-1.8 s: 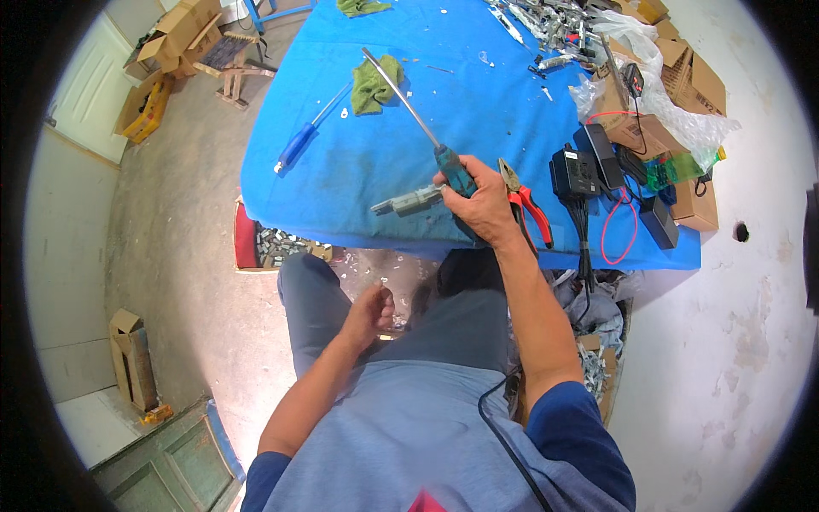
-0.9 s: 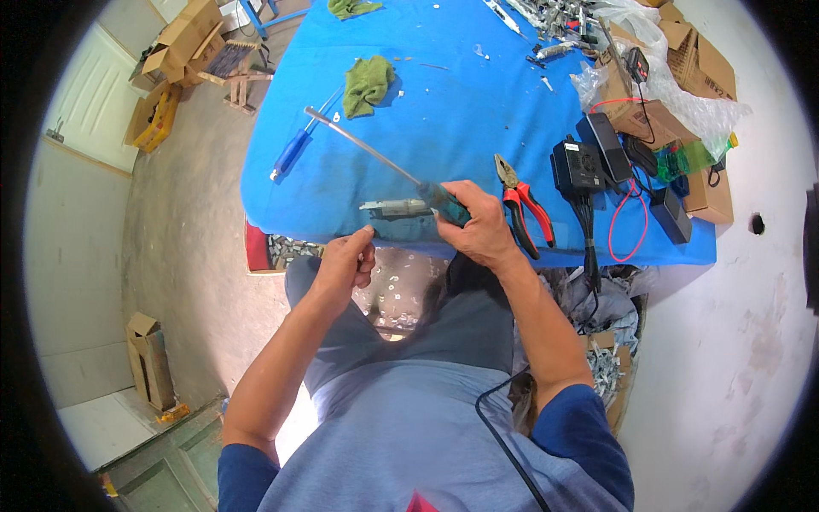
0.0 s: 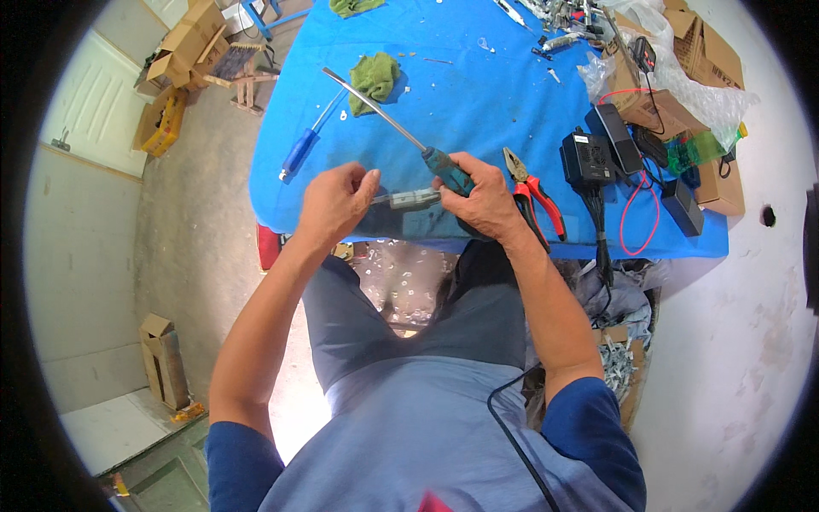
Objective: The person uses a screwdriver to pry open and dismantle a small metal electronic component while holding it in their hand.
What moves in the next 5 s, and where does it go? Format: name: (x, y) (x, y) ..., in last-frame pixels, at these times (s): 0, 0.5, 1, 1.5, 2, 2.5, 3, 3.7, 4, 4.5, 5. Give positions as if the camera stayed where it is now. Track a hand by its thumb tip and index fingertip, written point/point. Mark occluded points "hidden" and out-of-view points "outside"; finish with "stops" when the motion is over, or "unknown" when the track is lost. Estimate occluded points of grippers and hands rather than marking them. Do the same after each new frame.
teal-handled flathead screwdriver: (409, 137) (414, 136) (499, 234) (484, 260) (481, 260) (487, 254) (483, 253) (478, 248) (484, 244) (479, 246) (484, 237)
left hand: (378, 174)/(363, 188) (405, 209)/(384, 208) (407, 211)/(387, 212) (407, 209)/(387, 210) (408, 210)/(389, 209) stops
right hand: (443, 188)/(439, 169) (439, 185)/(438, 166) (528, 289)/(534, 250) (513, 312)/(515, 282) (511, 310)/(512, 280) (522, 304)/(519, 273) (520, 301)/(517, 269) (515, 297)/(510, 267) (521, 283)/(516, 257) (517, 290)/(510, 259) (526, 277)/(518, 248)

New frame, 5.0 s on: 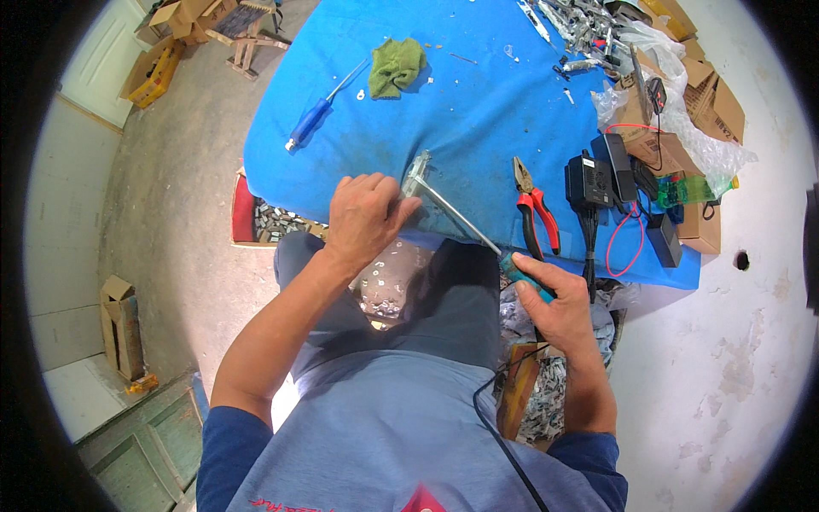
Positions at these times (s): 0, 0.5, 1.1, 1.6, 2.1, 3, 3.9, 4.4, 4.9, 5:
teal-handled flathead screwdriver: (486, 241) (487, 238) (484, 237) (488, 235) (491, 233) (492, 225) (489, 236) (486, 234) (484, 249) (486, 250)
right hand: (522, 284)/(519, 255) (520, 279)/(516, 250) (516, 273)/(512, 248) (524, 276)/(519, 248) (528, 268)/(520, 240) (530, 264)/(523, 237) (526, 254)/(512, 241) (521, 267)/(514, 247) (516, 279)/(505, 263) (515, 279)/(504, 263)

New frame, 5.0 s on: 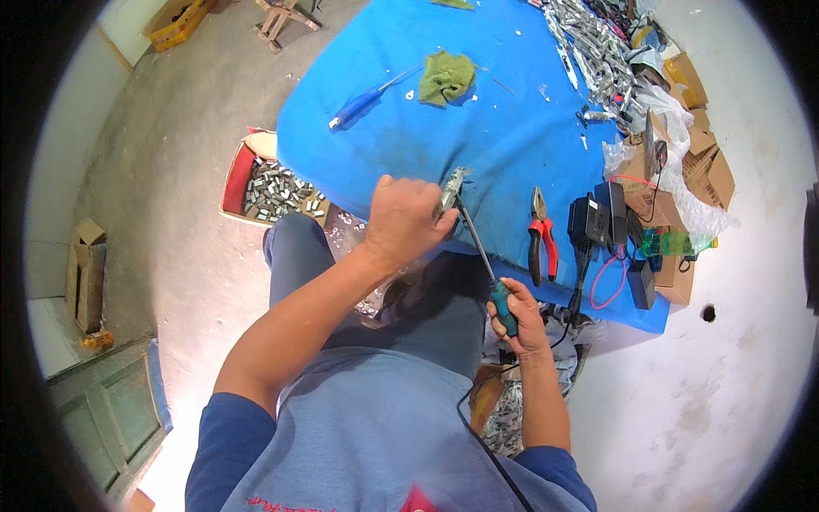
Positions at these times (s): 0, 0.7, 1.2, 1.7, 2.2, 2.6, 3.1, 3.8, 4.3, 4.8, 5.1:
teal-handled flathead screwdriver: (488, 265) (491, 266) (506, 264) (514, 254) (506, 260) (517, 252) (502, 264) (516, 259) stops
left hand: (452, 213)/(430, 210) (458, 217)/(437, 213) (448, 211)/(426, 214) (444, 216)/(419, 214) stops
right hand: (511, 296)/(502, 280) (507, 303)/(503, 284) (521, 307)/(526, 283) (542, 293)/(540, 268) (530, 298)/(530, 275) (544, 290)/(542, 265) (534, 290)/(523, 272) (538, 297)/(537, 273) stops

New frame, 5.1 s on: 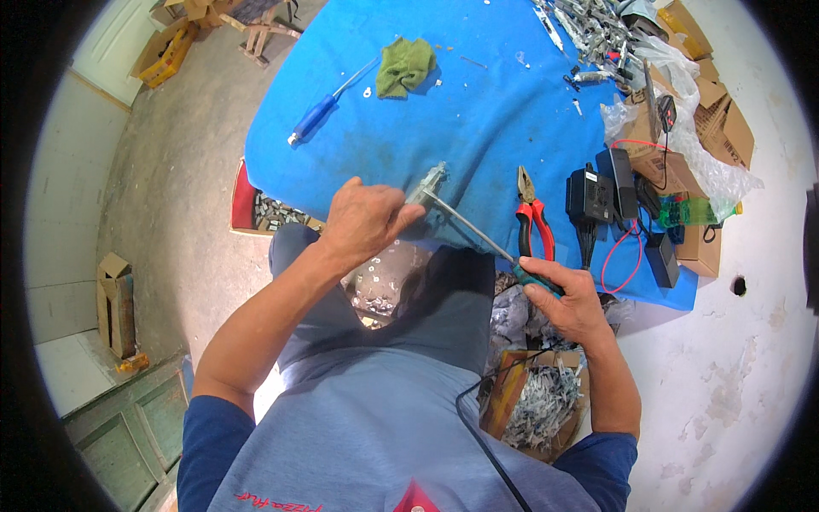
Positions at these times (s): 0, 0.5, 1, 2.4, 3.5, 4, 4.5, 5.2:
teal-handled flathead screwdriver: (500, 250) (492, 248) (490, 250) (541, 234) (450, 199) (439, 196) (413, 199) (475, 184)
small gray metal component: (425, 188) (420, 188) (422, 187) (420, 188) (417, 236) (419, 235) (427, 256) (407, 198)
left hand: (422, 212)/(391, 215) (417, 209)/(387, 213) (418, 209)/(386, 212) (427, 210)/(394, 220) (428, 271)/(409, 267) (435, 285)/(417, 271) (408, 269)/(391, 260) (408, 214)/(389, 221)
right hand: (529, 291)/(525, 262) (526, 280)/(516, 260) (513, 292)/(514, 263) (520, 290)/(520, 279) (420, 264)/(433, 239) (427, 266)/(435, 240) (464, 268)/(441, 242) (516, 245)/(507, 216)

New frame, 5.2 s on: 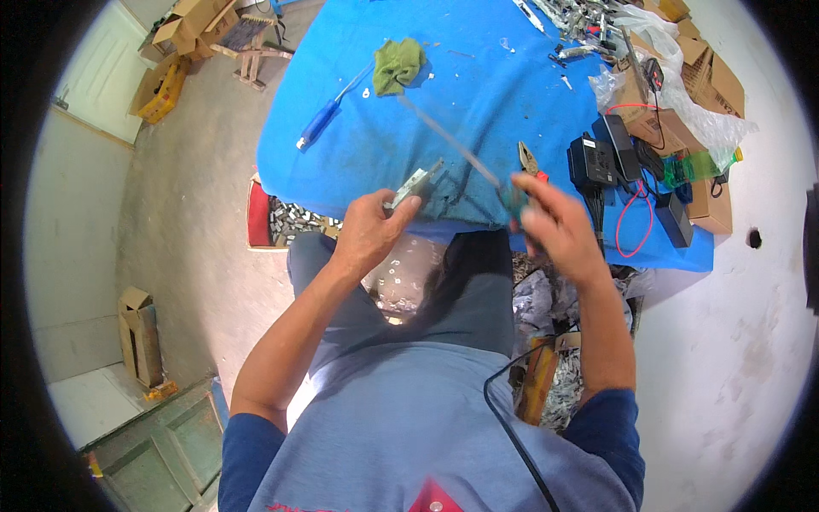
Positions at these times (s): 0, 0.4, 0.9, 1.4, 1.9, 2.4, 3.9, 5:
teal-handled flathead screwdriver: (473, 161) (484, 265) (474, 266) (472, 265) (473, 253) (472, 271) (476, 267) (495, 244)
small gray metal component: (413, 187) (411, 190) (408, 191) (409, 189) (408, 185) (409, 204) (408, 198) (434, 210)
left hand: (416, 201)/(399, 212) (414, 200)/(393, 211) (412, 203)/(392, 206) (413, 204)/(393, 208) (414, 198)/(397, 211) (418, 217)/(406, 231) (417, 214)/(411, 237) (425, 221)/(424, 254)
right hand: (521, 212)/(509, 188) (517, 305)/(509, 277) (506, 303)/(495, 275) (500, 306)/(495, 273) (501, 293)/(498, 260) (502, 308)/(493, 276) (500, 292)/(498, 309) (519, 287)/(513, 274)

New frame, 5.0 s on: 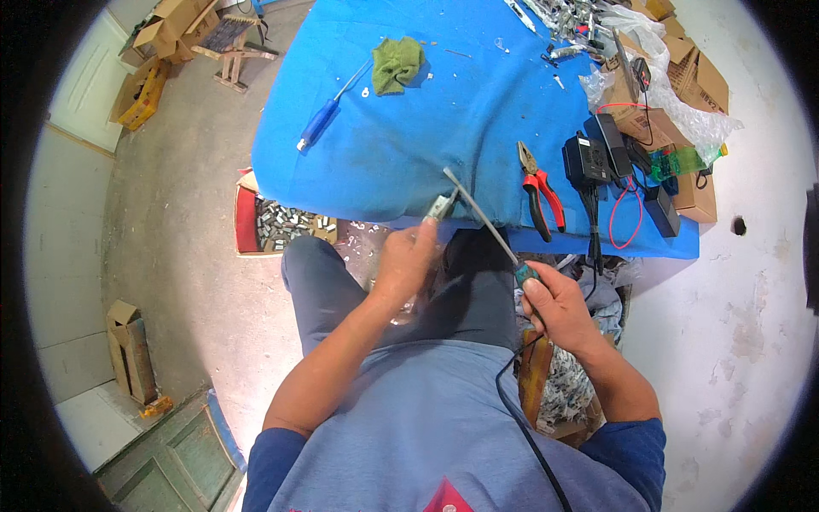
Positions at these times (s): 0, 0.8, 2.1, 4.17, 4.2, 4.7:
teal-handled flathead screwdriver: (502, 242) (492, 278) (487, 266) (489, 254) stops
small gray metal component: (439, 209) (432, 202) (431, 193) (419, 191) stops
left hand: (432, 220)/(429, 253) (428, 216)/(424, 243) (435, 209)/(432, 237) (419, 206)/(420, 237) stops
right hand: (528, 282)/(519, 271) (518, 307)/(503, 306) (504, 298)/(498, 300) (517, 280)/(509, 292) (517, 280)/(510, 292) (513, 280)/(521, 285)

